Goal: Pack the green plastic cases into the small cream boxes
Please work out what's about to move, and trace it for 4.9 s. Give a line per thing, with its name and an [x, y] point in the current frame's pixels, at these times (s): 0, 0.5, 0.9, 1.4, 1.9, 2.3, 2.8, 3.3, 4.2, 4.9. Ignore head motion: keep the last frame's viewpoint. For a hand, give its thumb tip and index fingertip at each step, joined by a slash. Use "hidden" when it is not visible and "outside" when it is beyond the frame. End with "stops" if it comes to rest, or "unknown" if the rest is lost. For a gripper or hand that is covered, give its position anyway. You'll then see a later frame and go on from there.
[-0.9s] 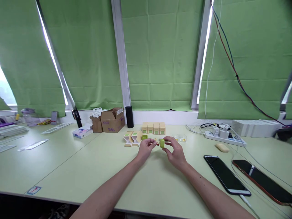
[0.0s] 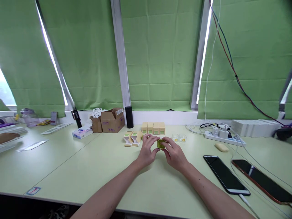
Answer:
green plastic case lid with loop: [161, 144] [160, 144] [161, 144] [161, 143] [163, 141] [162, 145] [158, 144] [156, 142] stops
left hand: [159, 148]/[160, 139] [159, 148]/[161, 139] [159, 148]/[161, 139] [159, 148]/[160, 138] [158, 149]/[159, 137] [159, 150]/[164, 140] [158, 149]/[159, 141] [156, 148]/[155, 139] stops
right hand: [165, 148]/[159, 144] [165, 148]/[158, 143] [165, 147]/[158, 145] [165, 148]/[158, 145] [167, 141]/[165, 144] [166, 141]/[165, 147] [165, 146]/[165, 149] [171, 140]/[167, 136] [170, 137]/[168, 138] [164, 146]/[166, 141]

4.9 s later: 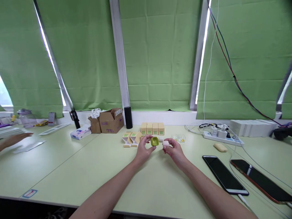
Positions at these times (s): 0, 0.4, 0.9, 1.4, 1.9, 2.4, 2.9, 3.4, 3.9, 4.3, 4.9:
small white plastic insert: [166, 144] [166, 141] [162, 144] [162, 145] [162, 145] [162, 144] [162, 144] [160, 143] [160, 146] stops
left hand: [155, 147]/[153, 138] [154, 147]/[153, 139] [156, 150]/[157, 141] [158, 151]/[158, 142] [159, 151]/[158, 142] [159, 151]/[158, 142] [159, 151]/[158, 142] [158, 143]/[158, 138] [157, 143]/[161, 147] [160, 145]/[161, 139] [160, 145]/[160, 142]
right hand: [163, 146]/[165, 142] [165, 144]/[165, 139] [161, 144]/[160, 143] [161, 144]/[160, 145] [161, 143]/[160, 145] [161, 143]/[160, 146] [161, 143]/[159, 146] [163, 142]/[161, 147] [161, 149]/[158, 142] stops

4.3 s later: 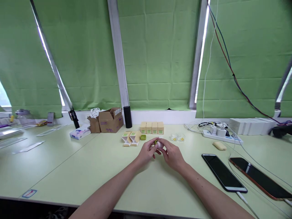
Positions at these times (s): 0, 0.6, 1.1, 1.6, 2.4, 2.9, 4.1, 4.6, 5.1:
right hand: [162, 148]/[157, 141] [161, 148]/[158, 141] [161, 147]/[157, 140] [162, 147]/[157, 140] [162, 147]/[156, 140] [161, 147]/[155, 141] [164, 140]/[164, 139] [166, 139]/[163, 144] [165, 141]/[163, 145]

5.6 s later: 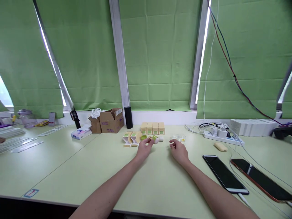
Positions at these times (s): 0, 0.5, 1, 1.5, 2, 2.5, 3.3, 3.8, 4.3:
green plastic case lid with loop: [154, 138] [152, 138] [151, 137] [151, 137] [151, 137] [152, 137] [158, 142] [160, 144] [160, 147]
small white plastic insert: [156, 141] [155, 139] [154, 139] [154, 139] [154, 139] [155, 139] [160, 145] [161, 147] hidden
clear plastic case body with yellow print: [175, 137] [174, 139] [160, 149] [160, 150] [170, 142] [166, 147] [164, 148] [163, 149] [162, 150]
left hand: [155, 139]/[155, 142] [153, 137]/[154, 143] [152, 137]/[154, 141] [152, 137]/[153, 141] [151, 136]/[153, 140] [152, 137]/[154, 141] [159, 142]/[158, 143] [161, 144]/[161, 144] [162, 147]/[161, 145]
right hand: [172, 145]/[169, 143] [178, 141]/[176, 139] [166, 153]/[163, 153] [164, 155]/[162, 143] [174, 138]/[167, 139] [167, 144]/[167, 139] [164, 149]/[163, 142] [163, 150]/[163, 142] [162, 154]/[161, 145]

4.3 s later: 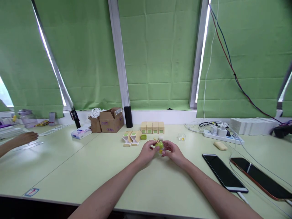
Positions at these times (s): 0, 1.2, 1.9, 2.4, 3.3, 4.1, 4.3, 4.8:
green plastic case lid with loop: [160, 147] [160, 144] [165, 141] [165, 140] [157, 144] [156, 147] stops
clear plastic case body with yellow print: [161, 150] [161, 148] [167, 143] [167, 143] [157, 148] [156, 152] stops
left hand: [161, 146]/[161, 144] [161, 147]/[159, 142] [158, 142]/[158, 140] [154, 146]/[156, 149] [156, 148]/[157, 141] [154, 148]/[154, 140] [145, 143]/[146, 139] [137, 140]/[136, 138]
right hand: [161, 153]/[161, 144] [162, 147]/[162, 141] [170, 140]/[167, 139] [170, 140]/[169, 138] [164, 149]/[166, 138] [167, 147]/[167, 140] [167, 147]/[167, 141] [166, 147]/[166, 145]

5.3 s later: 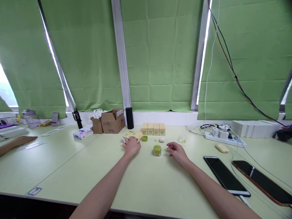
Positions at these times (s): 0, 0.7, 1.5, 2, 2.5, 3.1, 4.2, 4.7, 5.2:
small open cream box: [137, 136] [141, 130] [167, 135] [169, 137] [162, 146] [161, 148] [158, 139] [160, 143] [161, 144]
left hand: [138, 143]/[138, 142] [140, 135]/[142, 130] [161, 155]/[167, 149] [158, 148]/[156, 139] [156, 148]/[158, 140] [160, 153]/[158, 143] [155, 139]/[151, 137] [155, 142]/[152, 136] [159, 147]/[159, 139]
right hand: [167, 149]/[167, 147] [167, 148]/[167, 146] [170, 140]/[167, 141] [168, 144]/[170, 139] [169, 150]/[167, 137] [170, 148]/[168, 138] [167, 150]/[163, 140] [167, 147]/[163, 140] [167, 148]/[163, 140]

